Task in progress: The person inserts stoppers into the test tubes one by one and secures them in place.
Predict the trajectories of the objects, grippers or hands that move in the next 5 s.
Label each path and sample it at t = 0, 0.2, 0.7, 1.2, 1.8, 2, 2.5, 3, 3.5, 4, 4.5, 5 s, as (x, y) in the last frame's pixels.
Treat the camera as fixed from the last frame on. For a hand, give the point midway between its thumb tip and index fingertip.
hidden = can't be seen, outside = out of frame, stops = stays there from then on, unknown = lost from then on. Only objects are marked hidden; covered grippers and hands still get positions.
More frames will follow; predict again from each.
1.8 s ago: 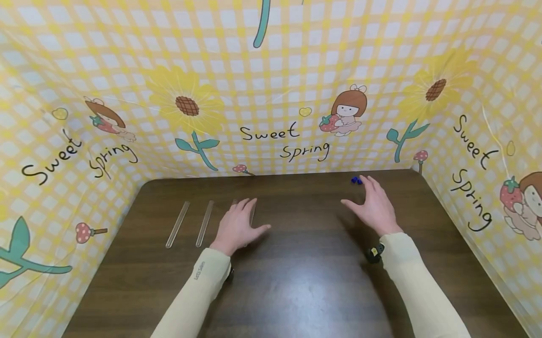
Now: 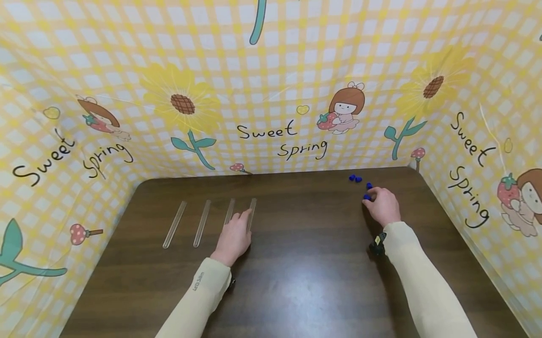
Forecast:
clear glass test tube: (250, 220) (251, 218) (252, 216) (254, 214) (257, 213) (258, 212) (261, 212) (264, 213) (270, 212) (275, 212) (278, 214) (286, 220)
small blue stopper: (367, 197) (367, 197) (366, 197) (368, 194) (363, 190) (360, 188) (355, 183) (348, 181) (334, 180) (324, 181) (316, 184) (308, 190)
left hand: (242, 219) (242, 216) (242, 220) (244, 217) (248, 215) (250, 214) (253, 214) (257, 214) (261, 213) (266, 213) (269, 214) (278, 221)
right hand: (355, 196) (356, 197) (356, 198) (357, 194) (351, 189) (350, 187) (344, 183) (336, 180) (322, 180) (314, 178) (305, 182) (298, 187)

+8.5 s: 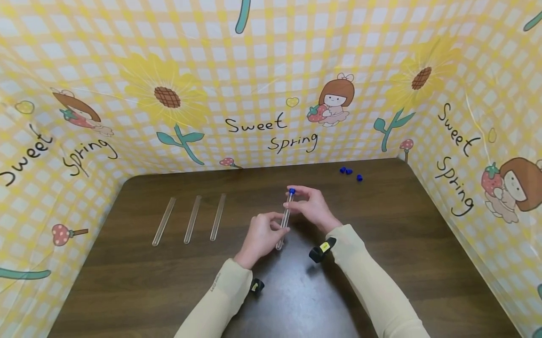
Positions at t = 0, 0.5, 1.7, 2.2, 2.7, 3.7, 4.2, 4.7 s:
clear glass test tube: (285, 222) (285, 222) (284, 219) (285, 217) (284, 215) (276, 211) (272, 211) (263, 213)
small blue stopper: (291, 192) (292, 192) (292, 189) (294, 188) (291, 185) (281, 182) (277, 183) (268, 186)
left hand: (278, 222) (279, 222) (279, 218) (280, 217) (278, 215) (270, 211) (266, 212) (257, 213)
right hand: (276, 195) (277, 194) (276, 191) (278, 190) (276, 190) (286, 181) (302, 178) (318, 176)

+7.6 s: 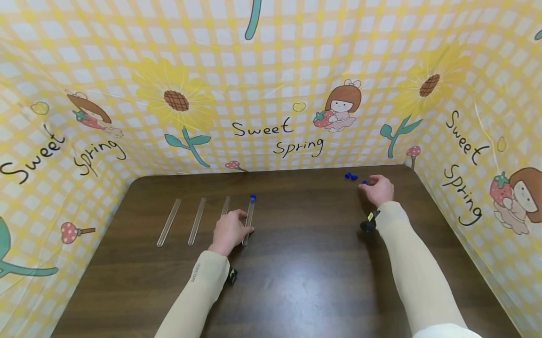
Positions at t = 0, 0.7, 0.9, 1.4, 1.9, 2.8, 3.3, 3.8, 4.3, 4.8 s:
small blue stopper: (365, 182) (365, 184) (365, 184) (365, 183) (364, 184) (368, 184) (368, 178) (361, 174) (357, 170) (352, 166)
left hand: (242, 221) (242, 221) (242, 221) (242, 221) (243, 221) (240, 217) (238, 213) (233, 209) (226, 208) unknown
right hand: (355, 181) (353, 183) (352, 183) (352, 183) (353, 184) (357, 183) (357, 179) (350, 176) (346, 170) (341, 166)

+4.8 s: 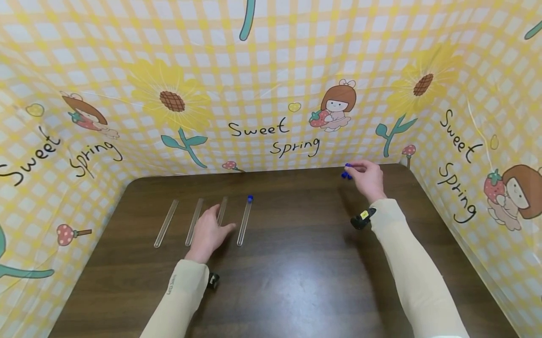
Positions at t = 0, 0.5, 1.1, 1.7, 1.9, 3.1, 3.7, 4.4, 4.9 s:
clear glass test tube: (220, 220) (220, 220) (220, 220) (221, 219) (221, 219) (223, 209) (231, 206) (246, 207) (256, 208)
small blue stopper: (348, 165) (341, 166) (336, 172) (332, 179) (332, 180) (333, 182) (334, 182) (331, 184) (328, 185)
right hand: (337, 166) (330, 165) (324, 173) (322, 179) (322, 180) (322, 182) (323, 183) (321, 184) (318, 186)

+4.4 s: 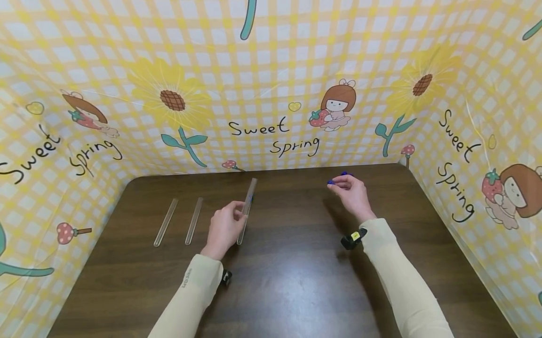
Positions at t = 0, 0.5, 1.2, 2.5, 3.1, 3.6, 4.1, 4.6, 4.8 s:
clear glass test tube: (246, 206) (256, 207) (269, 214) (278, 219) (282, 218) stops
small blue stopper: (330, 183) (328, 185) (322, 185) (301, 192) (297, 194) stops
left hand: (237, 209) (247, 213) (260, 219) (268, 225) (271, 225) (272, 225) stops
right hand: (320, 183) (318, 185) (312, 184) (293, 188) (289, 189) (285, 190) (280, 194) stops

